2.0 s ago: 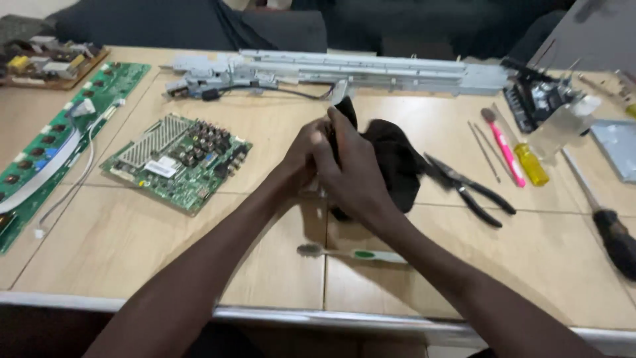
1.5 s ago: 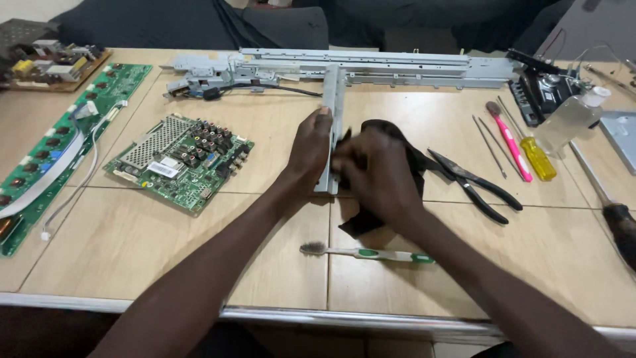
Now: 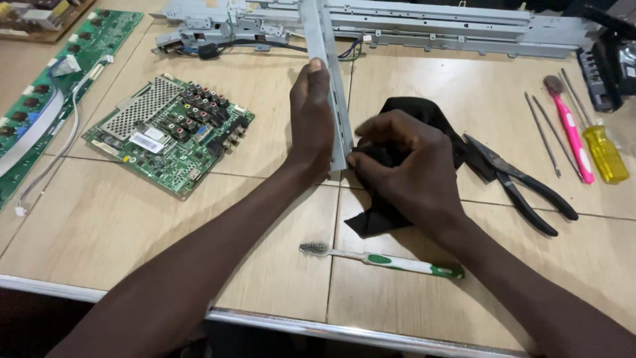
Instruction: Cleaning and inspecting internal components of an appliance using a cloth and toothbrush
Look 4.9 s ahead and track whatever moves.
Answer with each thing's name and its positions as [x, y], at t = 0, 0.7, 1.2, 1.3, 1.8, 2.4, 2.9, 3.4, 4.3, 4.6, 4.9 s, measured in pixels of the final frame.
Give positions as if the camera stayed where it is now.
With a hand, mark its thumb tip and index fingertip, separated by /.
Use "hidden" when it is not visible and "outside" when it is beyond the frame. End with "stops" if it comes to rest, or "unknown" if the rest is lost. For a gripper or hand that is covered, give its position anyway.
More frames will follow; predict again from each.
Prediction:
grey slotted metal bracket: [334, 85] [313, 77] [309, 86] [309, 86] [307, 90] [283, 72] [312, 70] [333, 77] [388, 119] [340, 90] [373, 107]
black cloth: [412, 134] [417, 135] [427, 135] [427, 135] [431, 137] [401, 185] [422, 126] [435, 128] [425, 181] [437, 149] [412, 187]
left hand: [314, 60]/[323, 92] [293, 62]/[319, 70] [287, 70]/[318, 84] [288, 69]/[318, 84] [288, 77]/[318, 87] [257, 56]/[280, 54] [292, 56]/[317, 53] [317, 62]/[331, 87] [386, 96]/[390, 123] [327, 63]/[340, 95] [368, 83]/[374, 109]
right hand: [349, 158]/[359, 139] [357, 170]/[339, 118] [352, 144]/[338, 140] [356, 141]/[349, 151] [339, 128]/[355, 154] [362, 152]/[389, 129] [350, 148]/[357, 141] [360, 151]/[344, 128] [423, 57]/[432, 59] [347, 165]/[349, 154] [388, 99]/[393, 98]

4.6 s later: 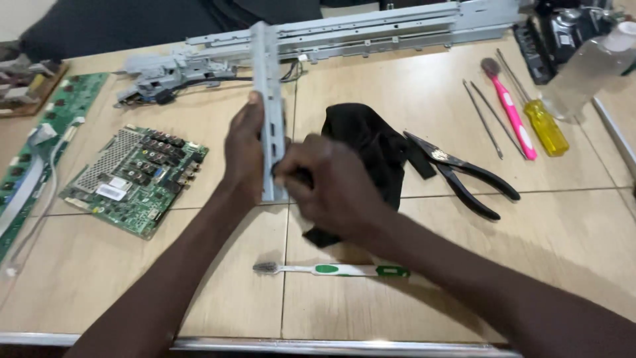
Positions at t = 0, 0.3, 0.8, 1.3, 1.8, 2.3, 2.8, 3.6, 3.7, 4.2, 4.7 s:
grey slotted metal bracket: [272, 114] [303, 125] [291, 117] [299, 114] [288, 124] [291, 123] [296, 120] [299, 138] [297, 139] [300, 129] [312, 133]
black cloth: [366, 154] [349, 194] [364, 151] [345, 199] [333, 204] [342, 180] [345, 185] [354, 158] [347, 179] [366, 137] [350, 168]
left hand: [253, 93]/[273, 118] [291, 105]/[306, 126] [275, 98]/[294, 126] [290, 97]/[325, 104] [289, 99]/[302, 115] [283, 97]/[294, 122] [283, 99]/[306, 112] [297, 114]/[314, 131] [297, 112]/[301, 136] [292, 109]/[303, 122] [334, 149]/[334, 107]
right hand: [284, 184]/[282, 174] [309, 116]/[312, 115] [298, 177]/[285, 182] [309, 165]/[280, 179] [283, 151]/[281, 169] [313, 110]/[297, 110] [295, 168]/[279, 160] [332, 127]/[337, 87] [319, 136]/[303, 134] [412, 30]/[405, 27] [309, 112]/[300, 95]

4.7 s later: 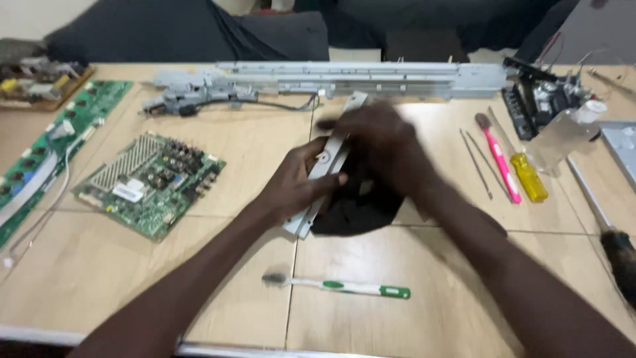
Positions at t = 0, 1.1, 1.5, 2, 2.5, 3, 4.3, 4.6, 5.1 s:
grey slotted metal bracket: [326, 164] [329, 160] [339, 176] [352, 178] [338, 145] [290, 132] [331, 157] [336, 162] [329, 187]
black cloth: [363, 199] [372, 174] [373, 183] [375, 185] [403, 157] [380, 176] [358, 194] [378, 180] [377, 208]
left hand: [346, 180]/[347, 143] [332, 179]/[344, 154] [341, 192]/[350, 170] [333, 205]/[349, 172] [330, 177]/[344, 140] [281, 110]/[297, 107] [329, 128]/[342, 129] [343, 129]/[340, 113] [340, 144]/[345, 136]
right hand: [331, 146]/[325, 130] [401, 111]/[395, 85] [375, 101]/[374, 94] [365, 133]/[351, 113] [449, 82]/[448, 80] [366, 127]/[364, 111] [337, 154]/[339, 141] [358, 120]/[358, 115] [339, 189]/[334, 175]

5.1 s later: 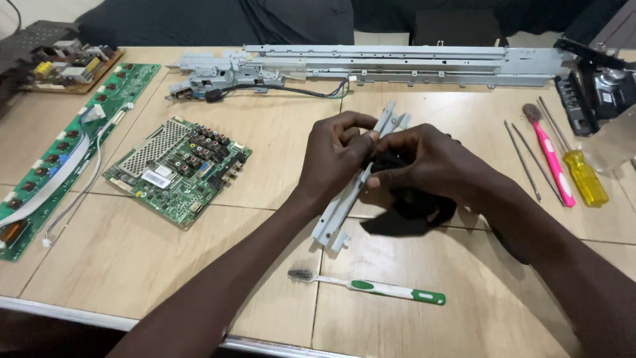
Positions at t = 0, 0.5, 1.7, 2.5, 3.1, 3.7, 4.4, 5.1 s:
grey slotted metal bracket: [360, 179] [364, 142] [345, 123] [336, 128] [329, 126] [330, 123] [334, 119] [331, 116]
black cloth: [412, 204] [408, 183] [426, 159] [419, 176] [427, 170] [430, 167] [434, 162] [422, 168]
left hand: [374, 134]/[380, 125] [376, 126]/[388, 95] [358, 110]/[353, 69] [340, 108]/[329, 76] [327, 104]/[315, 78] [333, 102]/[320, 79] [330, 100]/[324, 74] [333, 105]/[317, 77]
right hand: [372, 182]/[366, 167] [393, 120]/[399, 109] [348, 203]/[336, 205] [355, 178]/[341, 167] [342, 187]/[337, 177] [349, 199]/[334, 130] [354, 204]/[337, 125] [357, 213]/[340, 152]

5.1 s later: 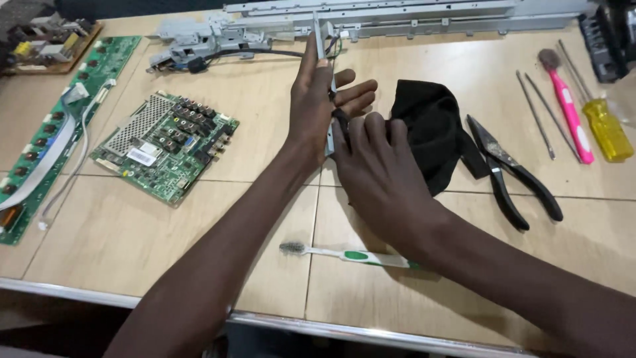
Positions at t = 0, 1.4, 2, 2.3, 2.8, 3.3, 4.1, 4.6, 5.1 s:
grey slotted metal bracket: [327, 80] [314, 66] [316, 65] [314, 67] [323, 61] [337, 72] [353, 76] [357, 103] [340, 118]
black cloth: [427, 131] [418, 156] [429, 132] [431, 128] [432, 126] [425, 117] [426, 105] [413, 162] [418, 164]
left hand: [328, 66]/[310, 36] [303, 46]/[293, 12] [309, 52]/[294, 23] [309, 57]/[294, 28] [316, 53]/[312, 24] [330, 55]/[333, 27] [340, 54]/[363, 29] [346, 50]/[392, 63] [323, 40]/[387, 76]
right hand: [358, 184]/[336, 118] [379, 164]/[342, 154] [344, 164]/[327, 121] [346, 154]/[325, 112] [348, 143]/[323, 101] [348, 140]/[336, 82] [469, 11]/[465, 21] [378, 115]/[367, 84] [383, 97]/[364, 68]

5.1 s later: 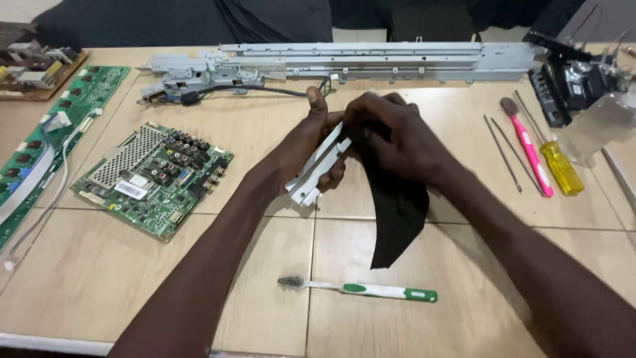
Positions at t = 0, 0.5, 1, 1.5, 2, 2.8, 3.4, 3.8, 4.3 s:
grey slotted metal bracket: [326, 154] [336, 153] [339, 156] [346, 154] [336, 128] [339, 152] [342, 157] [354, 167] [345, 165]
black cloth: [397, 197] [388, 195] [390, 198] [385, 188] [407, 139] [407, 179] [413, 157] [417, 165] [416, 163]
left hand: [311, 88]/[367, 116] [333, 92]/[372, 125] [350, 151]/[369, 129] [355, 148]/[377, 122] [332, 125]/[354, 91] [339, 147]/[367, 114] [345, 153]/[374, 121] [350, 172]/[389, 141] [340, 168]/[381, 138]
right hand: [364, 136]/[347, 111] [358, 126]/[361, 115] [370, 126]/[365, 118] [386, 117]/[393, 113] [465, 37]/[492, 16] [386, 120]/[375, 119] [391, 116]/[394, 104] [411, 138]/[411, 117] [399, 137]/[401, 116]

